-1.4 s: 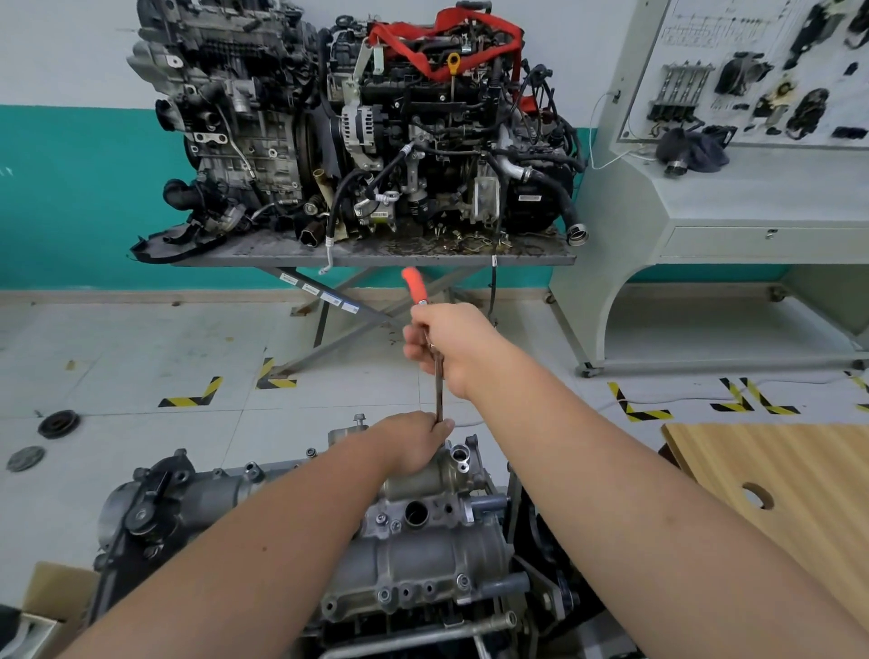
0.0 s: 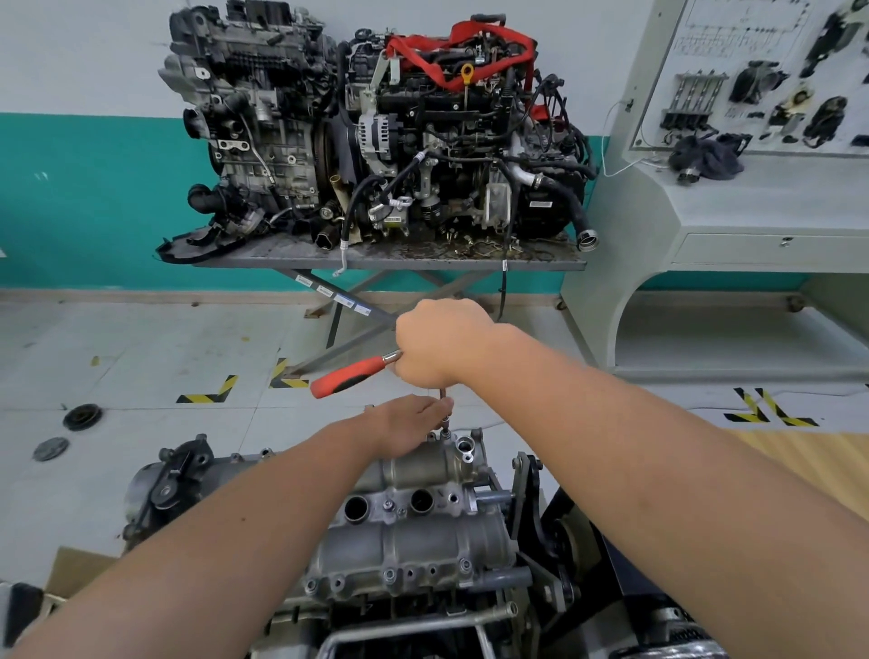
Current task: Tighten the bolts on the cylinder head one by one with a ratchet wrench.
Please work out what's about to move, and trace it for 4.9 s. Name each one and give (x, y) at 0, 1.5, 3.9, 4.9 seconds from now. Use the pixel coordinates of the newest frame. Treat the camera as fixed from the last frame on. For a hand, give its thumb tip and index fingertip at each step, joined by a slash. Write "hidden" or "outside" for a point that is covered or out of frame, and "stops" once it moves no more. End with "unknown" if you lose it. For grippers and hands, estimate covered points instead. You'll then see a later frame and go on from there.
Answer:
red-handled ratchet wrench with extension bar: (384, 361) (473, 313) (443, 382) (466, 374)
left hand: (448, 397)/(439, 417) (457, 404)/(436, 435) (446, 415)/(438, 428) (452, 399)/(439, 429)
right hand: (403, 349)/(422, 353) (437, 311)/(440, 313) (455, 358)/(412, 357) (454, 335)/(407, 332)

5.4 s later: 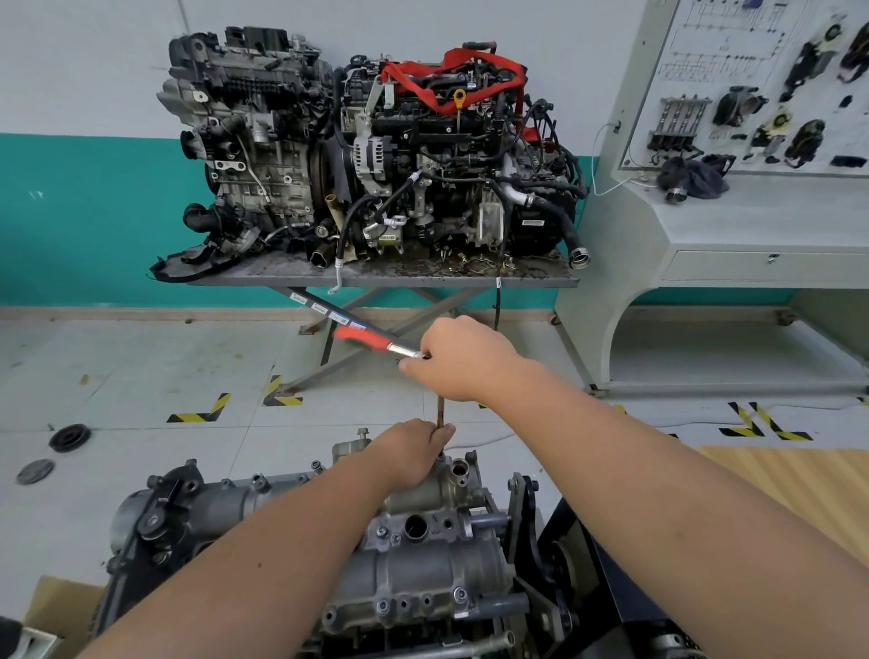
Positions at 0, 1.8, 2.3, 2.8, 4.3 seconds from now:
red-handled ratchet wrench with extension bar: (388, 347) (430, 332) (467, 420) (408, 395) (411, 337)
left hand: (449, 424)/(433, 449) (462, 340)/(441, 356) (480, 394)/(459, 393) (434, 350)/(462, 357) (441, 349)/(454, 364)
right hand: (410, 361)/(435, 374) (417, 385)/(409, 401) (432, 405)/(433, 388) (434, 421)/(429, 425) (433, 431)/(437, 448)

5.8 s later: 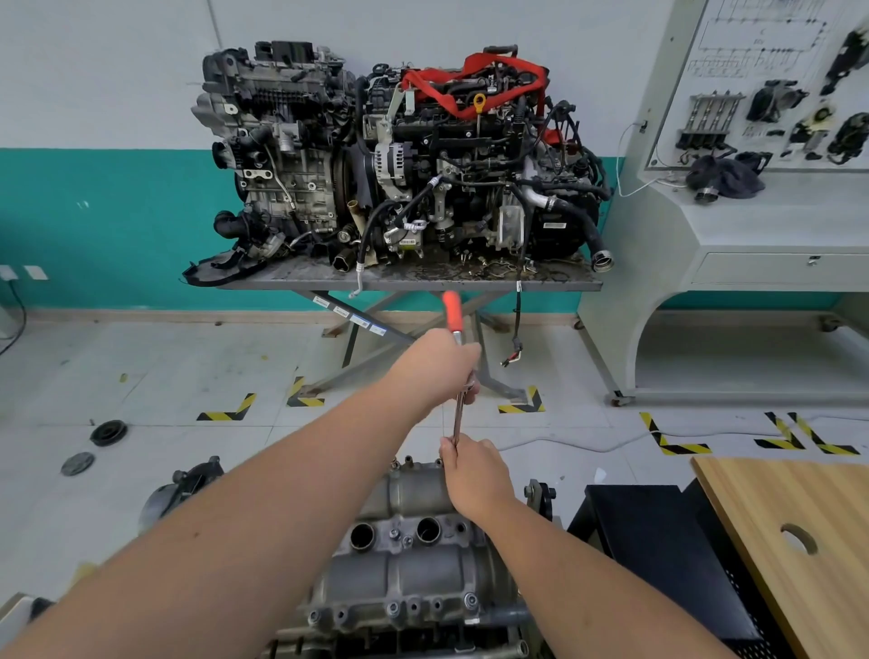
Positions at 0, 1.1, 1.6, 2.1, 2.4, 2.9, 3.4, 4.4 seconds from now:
red-handled ratchet wrench with extension bar: (458, 334) (429, 340) (463, 413) (397, 352) (455, 336) (481, 415) (384, 380) (425, 399)
left hand: (468, 348)/(470, 372) (451, 355)/(458, 368) (491, 383)/(476, 376) (436, 339)/(452, 357) (465, 344)/(463, 372) (487, 392)/(457, 390) (415, 343)/(452, 347) (456, 361)/(468, 347)

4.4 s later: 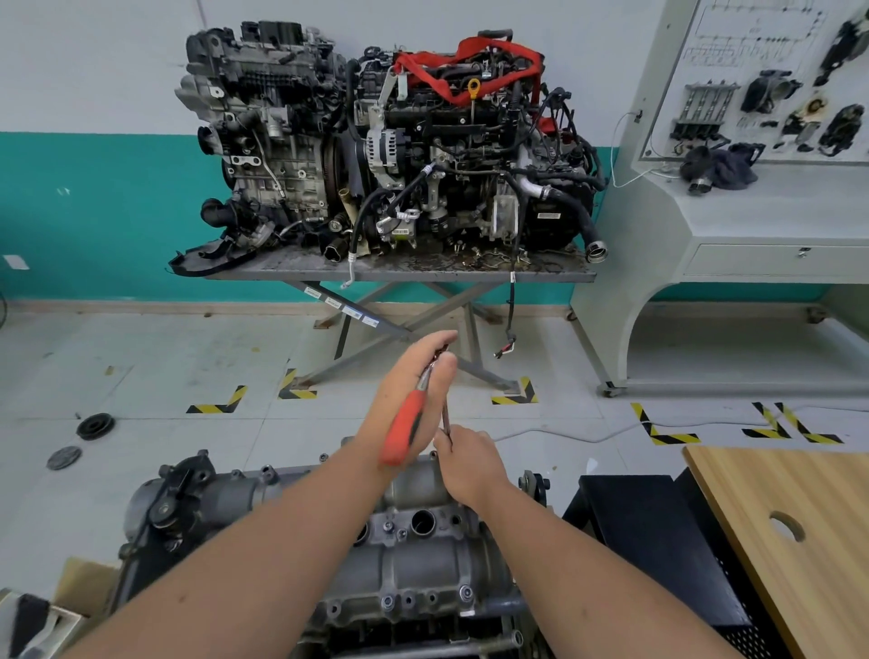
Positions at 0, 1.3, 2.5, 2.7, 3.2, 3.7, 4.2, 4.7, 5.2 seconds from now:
red-handled ratchet wrench with extension bar: (420, 390) (410, 389) (462, 328) (504, 395) (372, 369) (442, 324) (468, 401) (407, 336) (502, 370)
left hand: (451, 351)/(463, 337) (432, 348)/(452, 338) (470, 350)/(458, 371) (489, 383)/(460, 383) (403, 333)/(448, 342) (454, 343)/(451, 363) (482, 370)/(462, 365) (436, 336)/(452, 367) (475, 369)/(450, 376)

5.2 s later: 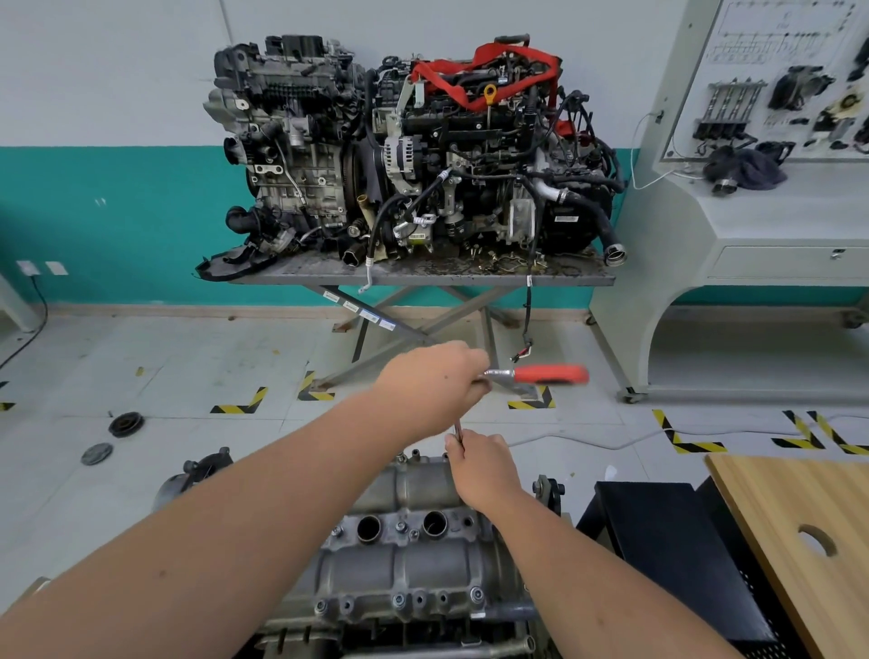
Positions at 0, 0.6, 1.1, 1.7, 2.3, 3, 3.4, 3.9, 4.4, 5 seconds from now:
red-handled ratchet wrench with extension bar: (515, 374) (405, 390) (440, 328) (484, 421) (396, 356) (510, 381) (451, 421) (403, 348) (496, 345) (419, 414)
left hand: (487, 371)/(463, 379) (422, 344)/(454, 334) (457, 346)/(462, 366) (500, 389)/(475, 388) (435, 337)/(476, 371) (494, 376)/(470, 375) (475, 382)/(483, 356) (436, 341)/(456, 370) (480, 352)/(459, 368) (438, 366)/(456, 341)

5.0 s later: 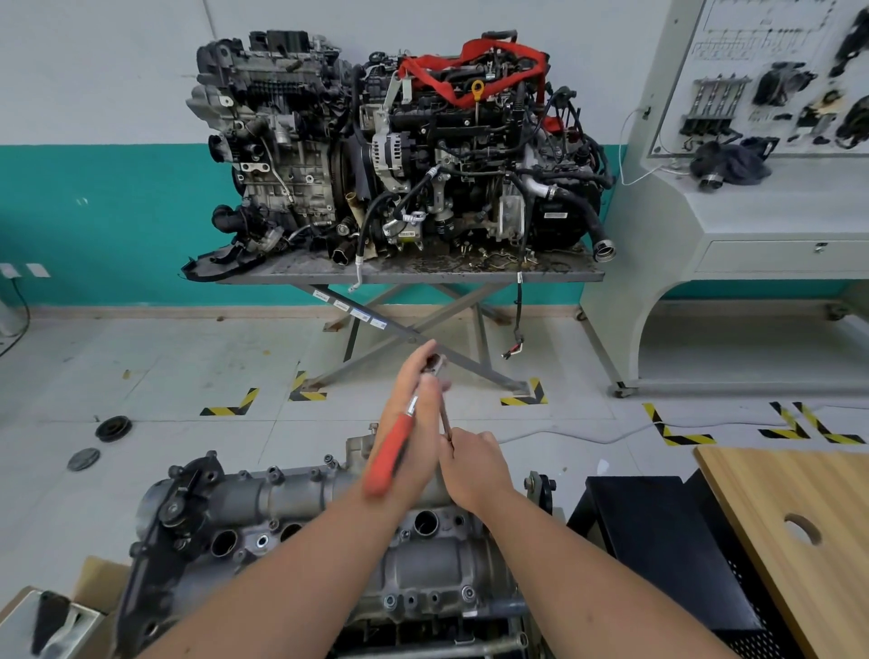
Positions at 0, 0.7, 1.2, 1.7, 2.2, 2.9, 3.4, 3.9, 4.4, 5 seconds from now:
red-handled ratchet wrench with extension bar: (409, 413) (395, 344) (499, 394) (383, 386) (437, 327) (448, 428) (377, 364) (491, 351) (427, 421) (397, 343)
left hand: (426, 365)/(443, 339) (428, 341)/(447, 371) (486, 382)/(460, 383) (405, 338)/(445, 343) (453, 336)/(448, 366) (471, 388)/(470, 360) (411, 341)/(447, 363) (474, 355)/(459, 371) (454, 377)/(463, 358) (428, 343)/(442, 363)

